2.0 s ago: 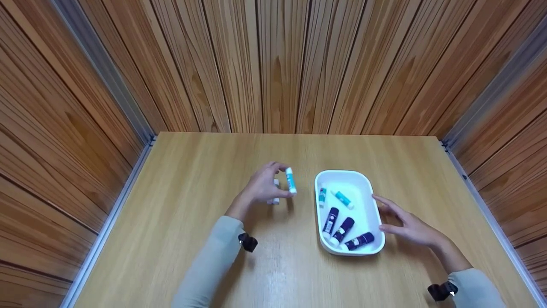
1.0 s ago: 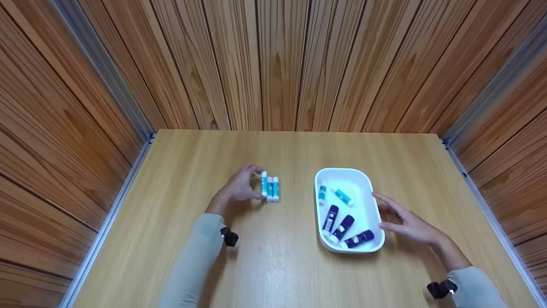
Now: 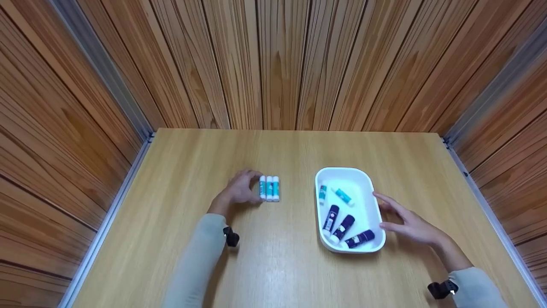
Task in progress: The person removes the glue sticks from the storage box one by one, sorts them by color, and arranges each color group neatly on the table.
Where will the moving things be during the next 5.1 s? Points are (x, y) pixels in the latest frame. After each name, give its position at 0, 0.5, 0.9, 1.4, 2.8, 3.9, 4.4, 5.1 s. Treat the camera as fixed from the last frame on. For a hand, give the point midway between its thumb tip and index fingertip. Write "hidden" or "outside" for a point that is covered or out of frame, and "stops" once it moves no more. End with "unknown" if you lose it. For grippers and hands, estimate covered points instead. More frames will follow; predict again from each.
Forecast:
left hand: (266, 188) (267, 188) (269, 186) (272, 179) (327, 183) (360, 185) (363, 189) (366, 191)

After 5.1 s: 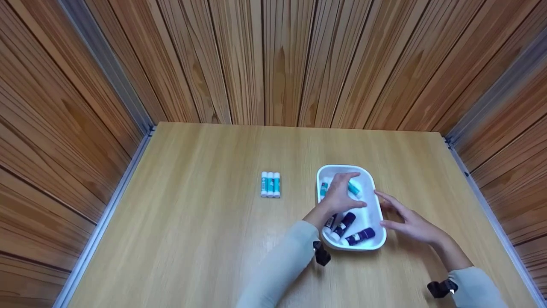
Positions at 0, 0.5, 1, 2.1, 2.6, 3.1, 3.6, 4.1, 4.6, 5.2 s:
teal and white glue stick: (353, 189) (352, 187) (354, 190) (356, 190) (357, 191) (358, 190) (357, 183) (356, 179) (351, 177) (336, 172)
left hand: (368, 189) (356, 184) (360, 187) (362, 192) (362, 193) (363, 192) (362, 183) (360, 179) (356, 177) (341, 173)

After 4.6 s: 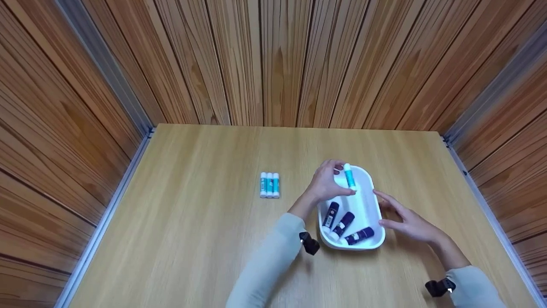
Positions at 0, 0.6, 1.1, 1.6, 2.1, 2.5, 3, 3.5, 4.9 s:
teal and white glue stick: (350, 177) (334, 172) (320, 171) (302, 170) (283, 169) (267, 168) (259, 178) (257, 182) (258, 184)
left hand: (354, 177) (339, 173) (325, 171) (307, 170) (287, 170) (271, 169) (262, 178) (260, 184) (262, 185)

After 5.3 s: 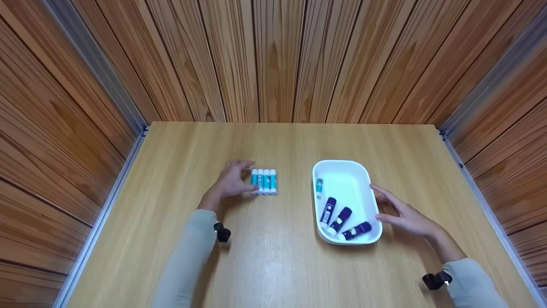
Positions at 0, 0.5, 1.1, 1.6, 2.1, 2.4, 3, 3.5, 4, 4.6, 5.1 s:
teal and white glue stick: (319, 186) (319, 186) (319, 186) (319, 186) hidden hidden hidden hidden hidden hidden (348, 199)
left hand: (261, 175) (276, 172) (301, 171) (327, 171) (348, 177) (356, 180) (363, 181) (362, 185) (361, 182) (359, 189) (364, 194)

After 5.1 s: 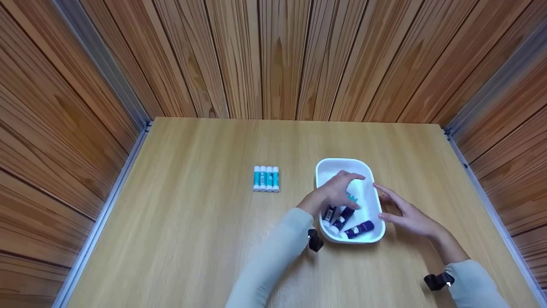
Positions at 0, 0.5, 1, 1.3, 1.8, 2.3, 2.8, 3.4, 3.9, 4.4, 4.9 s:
teal and white glue stick: (351, 198) (355, 203) (357, 205) (355, 204) (356, 200) (349, 185) (355, 188) (355, 189) (353, 184) (354, 183) (351, 174)
left hand: (367, 193) (366, 197) (364, 198) (360, 196) (355, 188) (352, 182) (358, 186) (360, 189) (357, 186) (358, 184) (357, 175)

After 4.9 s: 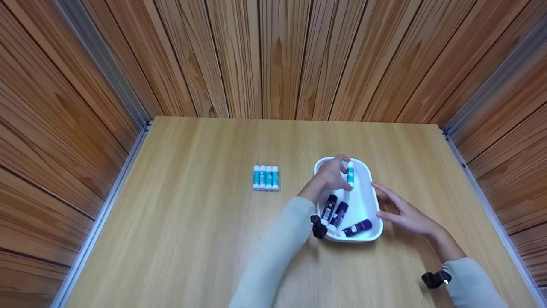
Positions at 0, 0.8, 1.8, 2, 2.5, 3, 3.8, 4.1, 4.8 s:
teal and white glue stick: (350, 174) (330, 164) (285, 160) (277, 161) (258, 162) (249, 171) (250, 176) (250, 177) hidden
left hand: (356, 174) (335, 164) (291, 161) (282, 161) (263, 161) (253, 171) (254, 177) (255, 177) (272, 170)

